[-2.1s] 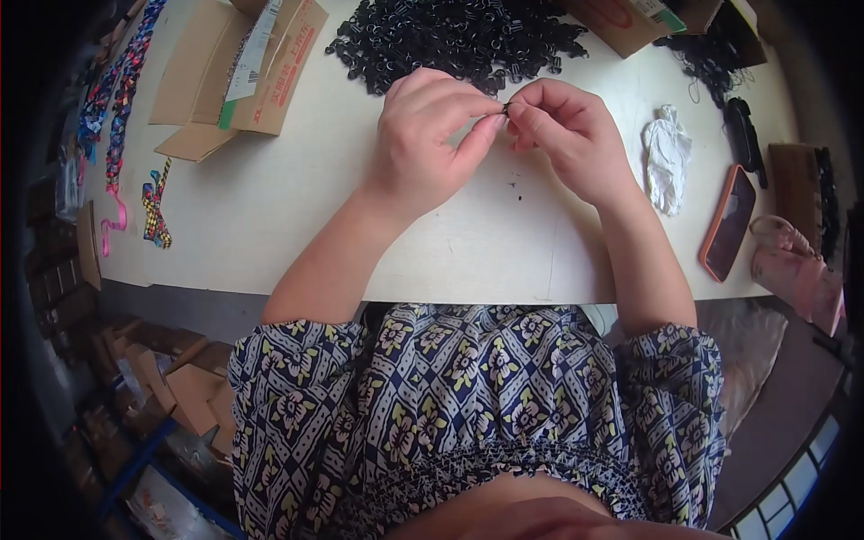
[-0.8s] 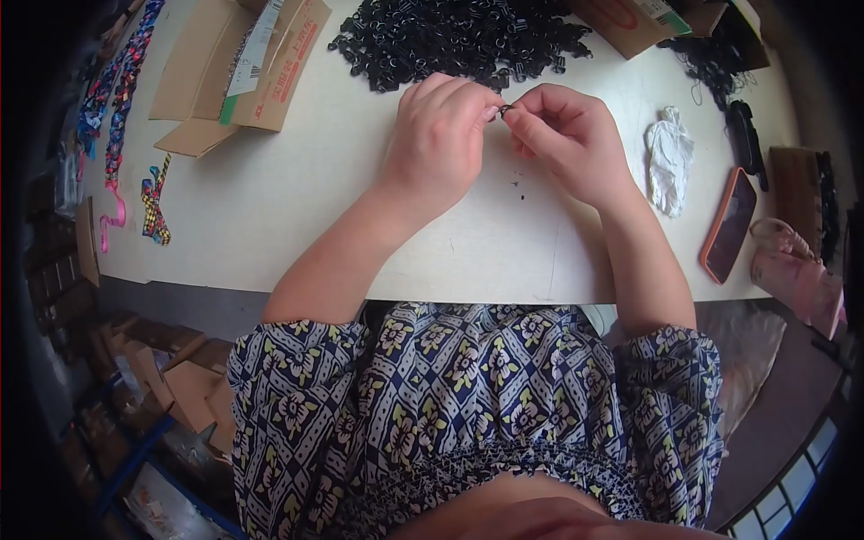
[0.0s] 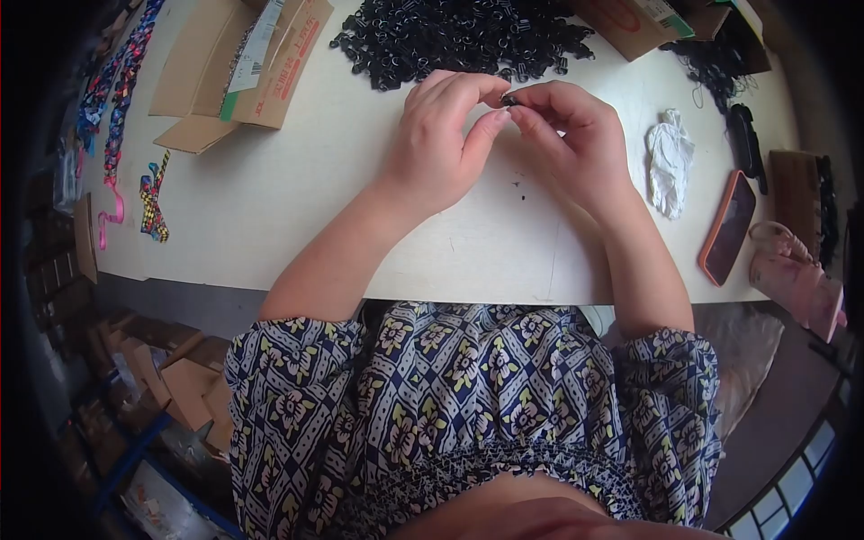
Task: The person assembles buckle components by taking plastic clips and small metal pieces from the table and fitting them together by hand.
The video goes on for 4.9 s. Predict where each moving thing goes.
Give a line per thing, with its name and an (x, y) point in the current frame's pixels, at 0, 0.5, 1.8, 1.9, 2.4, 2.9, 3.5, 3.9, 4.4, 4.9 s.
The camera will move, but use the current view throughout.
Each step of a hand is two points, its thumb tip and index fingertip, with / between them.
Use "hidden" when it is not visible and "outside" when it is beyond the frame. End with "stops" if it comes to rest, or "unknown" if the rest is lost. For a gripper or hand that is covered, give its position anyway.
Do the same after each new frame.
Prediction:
left hand: (497, 112)/(499, 95) (504, 111)/(495, 100) (501, 115)/(498, 96) (500, 116)/(502, 91) (497, 113)/(500, 96) (494, 112)/(495, 103) (204, 52)/(190, 46) (389, 92)/(386, 67) (435, 93)/(438, 74) (486, 98)/(490, 93)

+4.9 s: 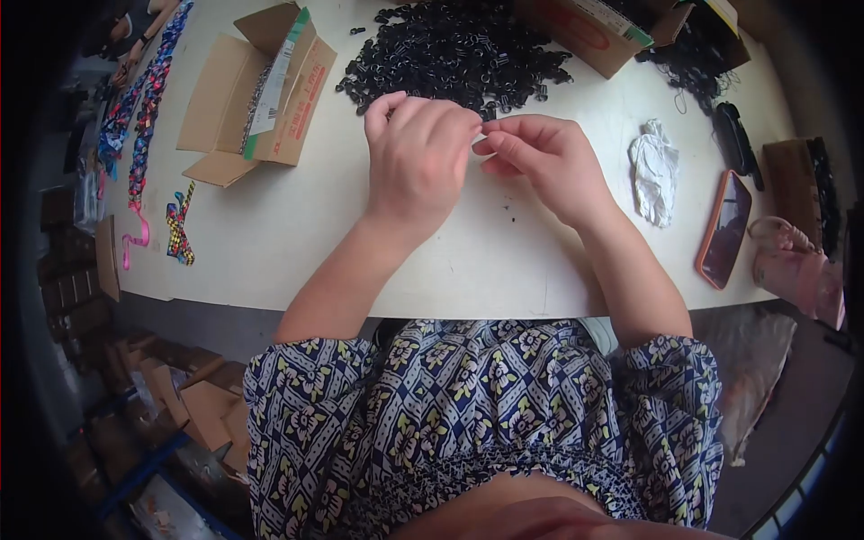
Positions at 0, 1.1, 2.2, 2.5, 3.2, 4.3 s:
black plastic clip: (483, 128) (490, 139) (496, 142) (496, 144) (496, 145) (494, 137)
left hand: (470, 133)/(471, 128) (480, 148)/(482, 139) (482, 151)/(486, 148) (480, 147)/(482, 147) (472, 146)/(481, 143) (483, 145)/(487, 132)
right hand: (490, 135)/(480, 138) (493, 143)/(483, 145) (499, 140)/(498, 151) (498, 146)/(499, 156) (499, 149)/(502, 158) (495, 149)/(496, 136)

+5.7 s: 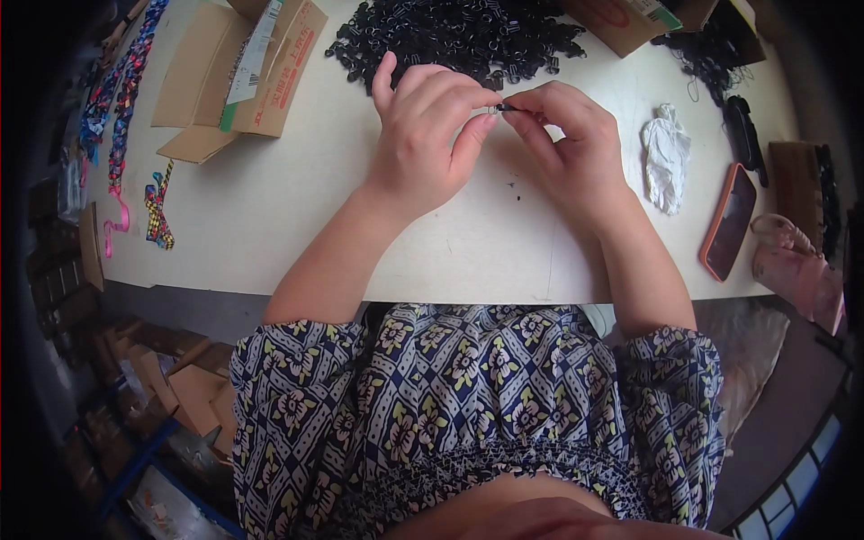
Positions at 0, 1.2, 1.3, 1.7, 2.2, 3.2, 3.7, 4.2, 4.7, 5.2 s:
black plastic clip: (504, 108) (503, 107) (503, 107) (501, 109) (502, 110) (502, 110) (500, 112) (501, 105) (565, 37) hidden
left hand: (489, 118)/(493, 106) (488, 117)/(495, 101) (488, 117)/(495, 101) (491, 120)/(490, 105) (491, 117)/(482, 108) (493, 115)/(489, 103) (492, 117)/(486, 112) (261, 42)/(259, 37) (379, 80)/(370, 49) (440, 102)/(448, 82)
right hand: (512, 117)/(517, 106) (510, 119)/(516, 107) (510, 115)/(516, 104) (508, 120)/(515, 111) (508, 121)/(516, 111) (510, 120)/(517, 111) (509, 122)/(515, 112) (513, 113)/(516, 104) (570, 47)/(577, 40) (583, 24)/(591, 1)

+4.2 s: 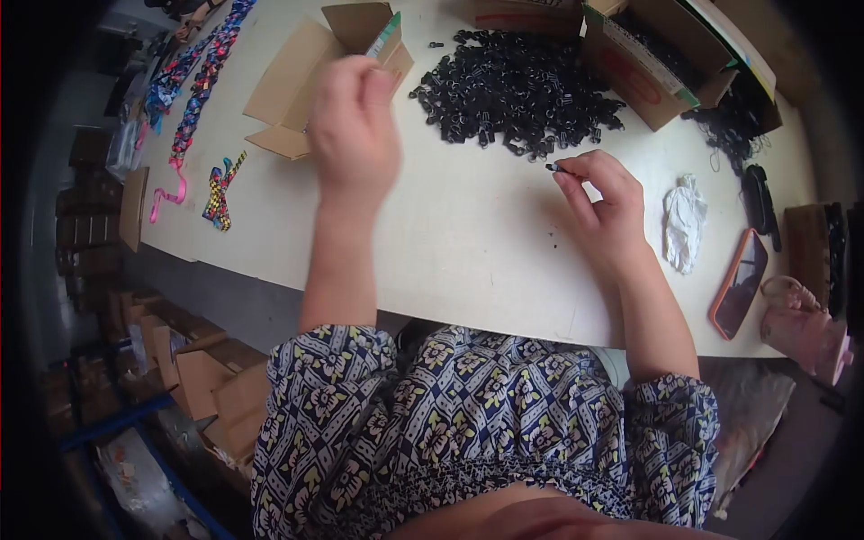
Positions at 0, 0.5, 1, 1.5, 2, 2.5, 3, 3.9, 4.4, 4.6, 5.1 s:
black plastic clip: (553, 167) (608, 117) hidden hidden hidden hidden hidden hidden hidden hidden hidden
black plastic clip: hidden hidden hidden (536, 160) (546, 171) stops
left hand: (381, 77)/(378, 72) (464, 132)/(460, 105) (503, 158)/(512, 141) (533, 167)/(533, 153) (538, 177)/(539, 167) (539, 179)/(540, 161) (536, 173)/(537, 159) (538, 176)/(538, 164) (535, 176)/(540, 169) (536, 176)/(538, 168) (530, 167)/(535, 166)
right hand: (561, 175)/(565, 168) (611, 125)/(617, 120) (622, 107)/(630, 87) (559, 178)/(557, 162) (550, 176)/(548, 169) (549, 184)/(548, 165) (554, 182)/(549, 160) (554, 173)/(546, 176) (555, 174)/(549, 178) (552, 175)/(548, 179) (545, 184)/(546, 184)

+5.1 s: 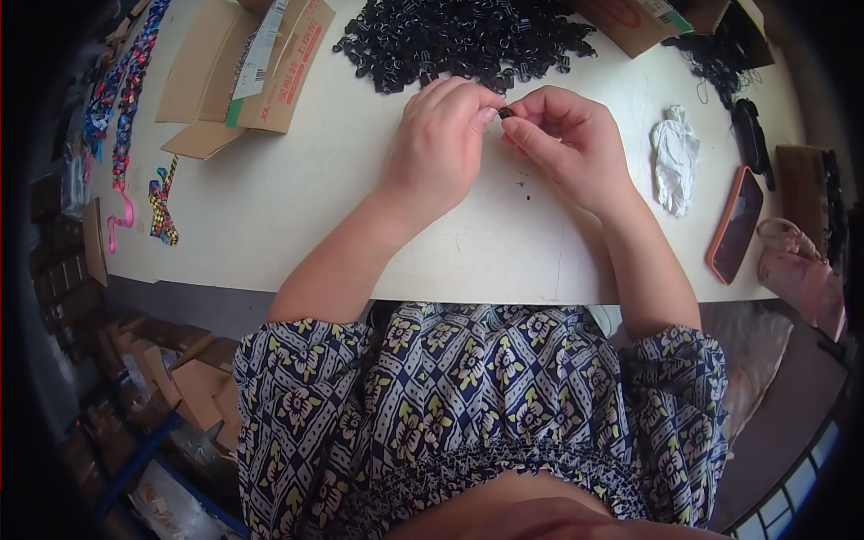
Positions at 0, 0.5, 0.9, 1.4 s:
right hand: (506, 125)/(508, 124) (510, 117)/(508, 102) (513, 116)/(514, 102) (514, 118)/(522, 109)

